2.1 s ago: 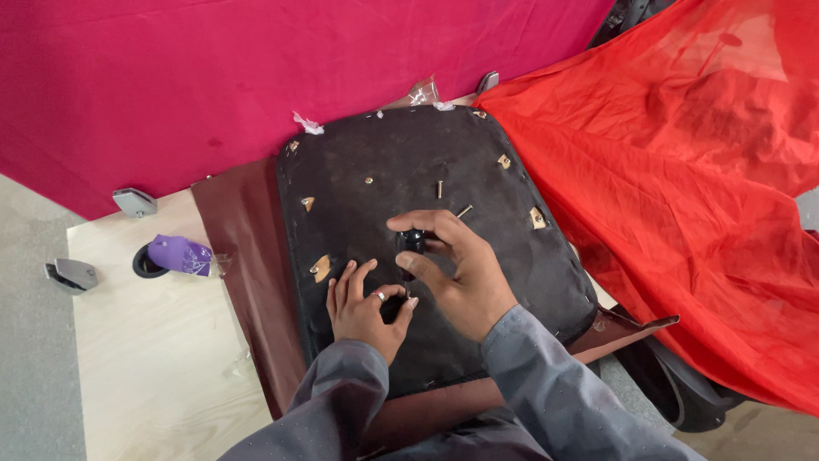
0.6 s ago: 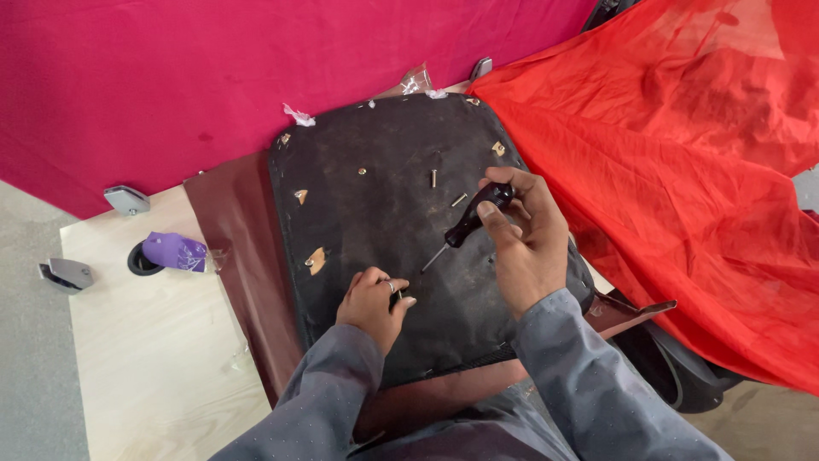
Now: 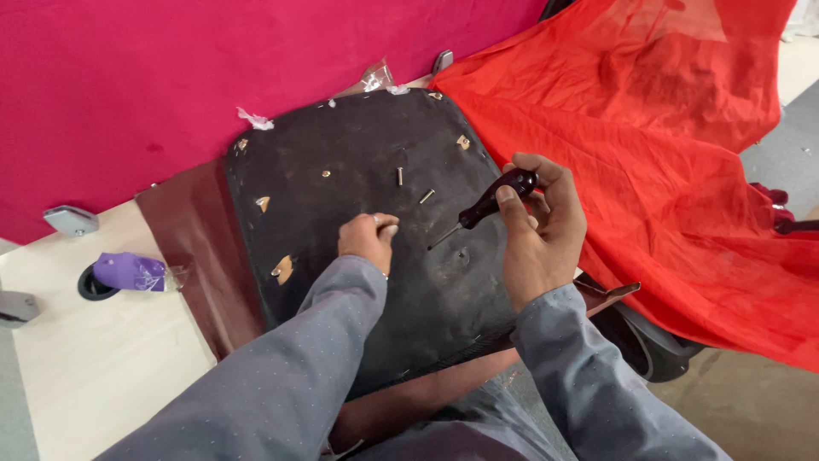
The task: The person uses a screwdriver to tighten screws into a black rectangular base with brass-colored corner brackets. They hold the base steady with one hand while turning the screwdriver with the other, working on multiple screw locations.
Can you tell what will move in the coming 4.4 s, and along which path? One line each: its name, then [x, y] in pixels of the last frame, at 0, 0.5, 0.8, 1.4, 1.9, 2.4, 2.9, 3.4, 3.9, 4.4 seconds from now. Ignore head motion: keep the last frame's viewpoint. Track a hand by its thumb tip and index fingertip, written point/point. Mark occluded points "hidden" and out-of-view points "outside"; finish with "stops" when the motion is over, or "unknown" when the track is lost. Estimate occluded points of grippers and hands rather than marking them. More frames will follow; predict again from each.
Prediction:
black-handled screwdriver: [484, 207] [479, 221] [479, 227] [478, 229] [451, 239] [433, 251] [414, 222] [360, 149] [343, 133] [341, 130]
metal screw: [384, 225] [384, 220] [380, 201] [391, 189] [382, 199] stops
left hand: [397, 224]/[396, 217] [395, 243]/[389, 225] [402, 237]/[393, 219] [421, 232]/[393, 190] [374, 318]/[336, 260] [340, 337]/[261, 288] [350, 304]/[306, 252] [362, 256]/[318, 202] [374, 246]/[311, 191] [370, 239]/[311, 192]
right hand: [505, 194]/[518, 167] [499, 205]/[512, 179] [494, 215]/[503, 191] [493, 217]/[503, 192] [468, 226]/[475, 198] [454, 238]/[462, 209] [433, 216]/[447, 176] [373, 145]/[378, 103] [353, 128]/[354, 91] [350, 127]/[347, 92]

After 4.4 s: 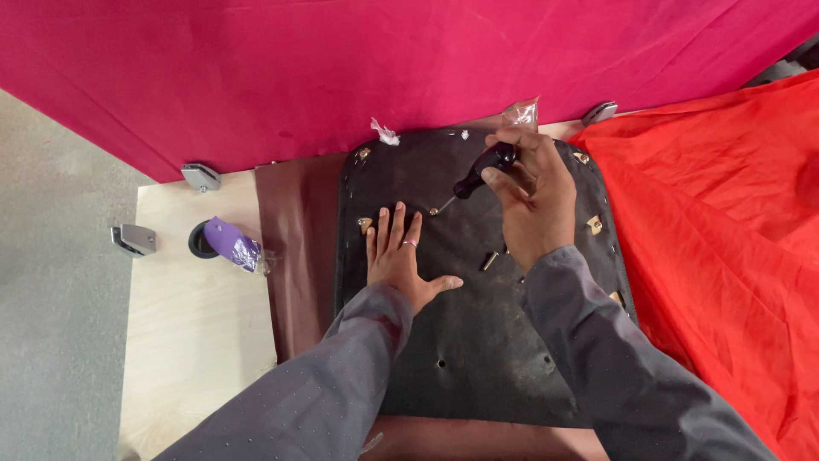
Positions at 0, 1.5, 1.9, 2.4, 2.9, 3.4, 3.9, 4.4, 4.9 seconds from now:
black-handled screwdriver: [475, 178] [465, 170] [458, 169] [449, 175] [455, 170] [456, 171] [469, 173] [459, 168] [460, 170]
left hand: [459, 281]/[413, 212] [460, 279]/[415, 211] [459, 279]/[418, 213] [457, 195]/[445, 181] [454, 189]/[452, 177] [465, 186]/[456, 167] [479, 186]/[457, 173] [464, 183]/[456, 155] [473, 184]/[460, 162]
right hand: [486, 176]/[498, 140] [476, 166]/[480, 130] [470, 168]/[458, 130] [444, 165]/[441, 137] [448, 159]/[448, 142] [461, 160]/[456, 139] [477, 153]/[474, 132] [468, 156]/[472, 136] [466, 151]/[465, 131]

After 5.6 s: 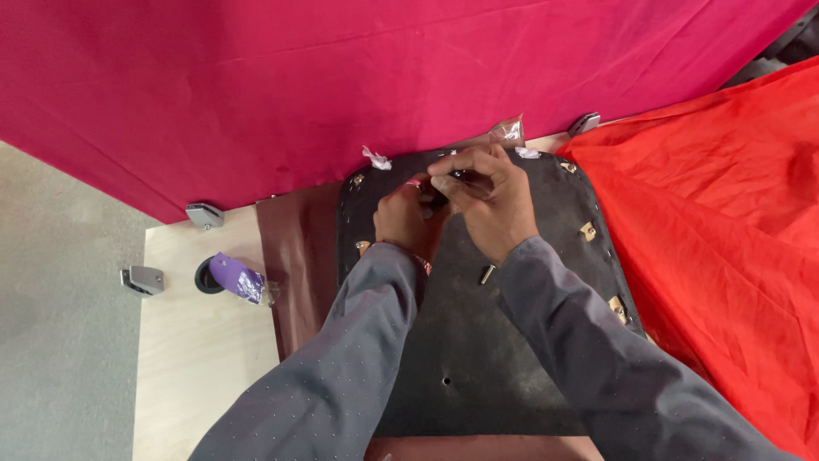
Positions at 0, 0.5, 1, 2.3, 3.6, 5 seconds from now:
left hand: [455, 204]/[438, 184] [448, 194]/[437, 170] [450, 202]/[443, 177] [454, 208]/[446, 187] [452, 297]/[417, 231] [454, 299]/[417, 233]
right hand: [439, 182]/[434, 174] [449, 171]/[443, 151] [439, 184]/[432, 162] [443, 171]/[438, 158] [434, 178]/[432, 164] [444, 173]/[433, 149]

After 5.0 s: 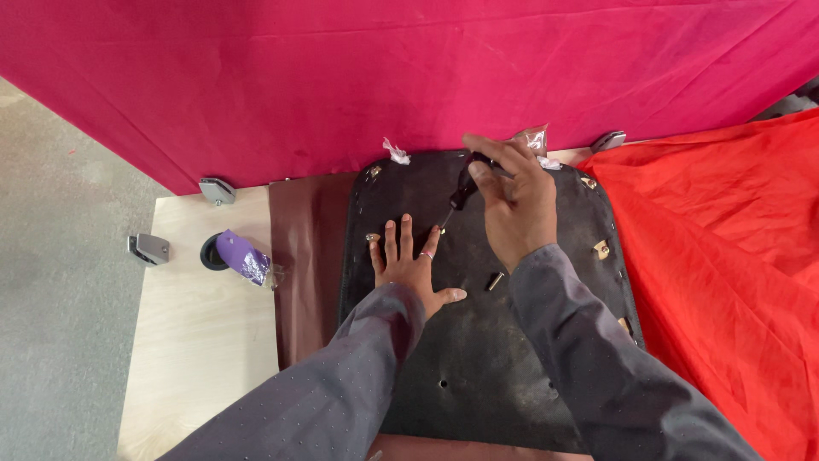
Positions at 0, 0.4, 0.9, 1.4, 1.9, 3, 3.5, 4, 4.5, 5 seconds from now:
right hand: [475, 167]/[466, 141] [456, 172]/[450, 154] [462, 170]/[461, 152] [477, 165]/[483, 145] [460, 168]/[464, 150] [490, 162]/[472, 141] [472, 157]/[459, 137] [469, 171]/[466, 140] [472, 167]/[471, 151] [493, 167]/[494, 135]

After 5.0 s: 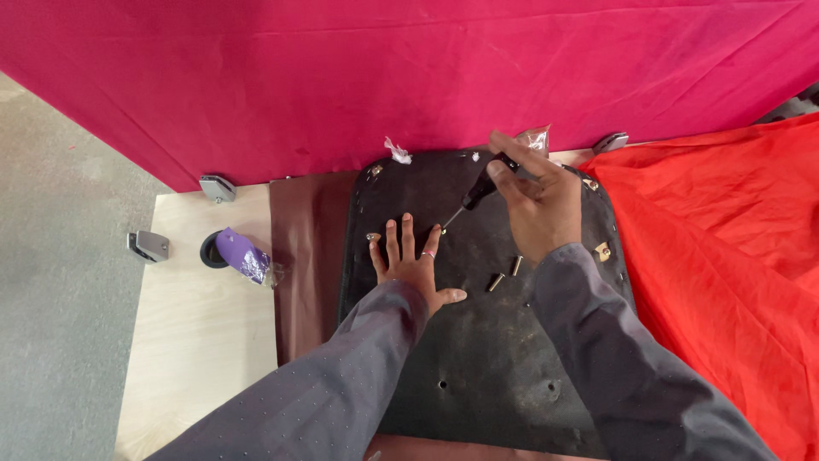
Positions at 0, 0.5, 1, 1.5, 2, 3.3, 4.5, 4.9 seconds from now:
black-handled screwdriver: [481, 190] [475, 192] [460, 192] [463, 192] stops
right hand: [493, 168]/[494, 136] [479, 177]/[491, 151] [460, 181]/[467, 155] [466, 169]/[473, 151] [481, 166]/[475, 137] [481, 166]/[489, 138] [472, 168]/[471, 155] [485, 162]/[476, 139]

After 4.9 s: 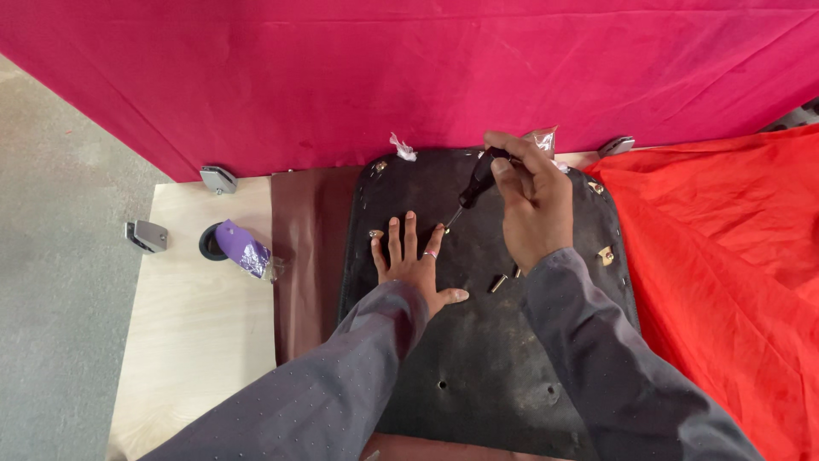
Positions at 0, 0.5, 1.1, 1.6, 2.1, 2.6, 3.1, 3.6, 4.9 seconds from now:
right hand: [495, 162]/[486, 138] [483, 163]/[475, 148] [481, 171]/[482, 152] [493, 167]/[493, 141] [500, 164]/[490, 133] [489, 166]/[486, 151] [508, 164]/[503, 141] [499, 156]/[495, 141] [472, 166]/[472, 147]

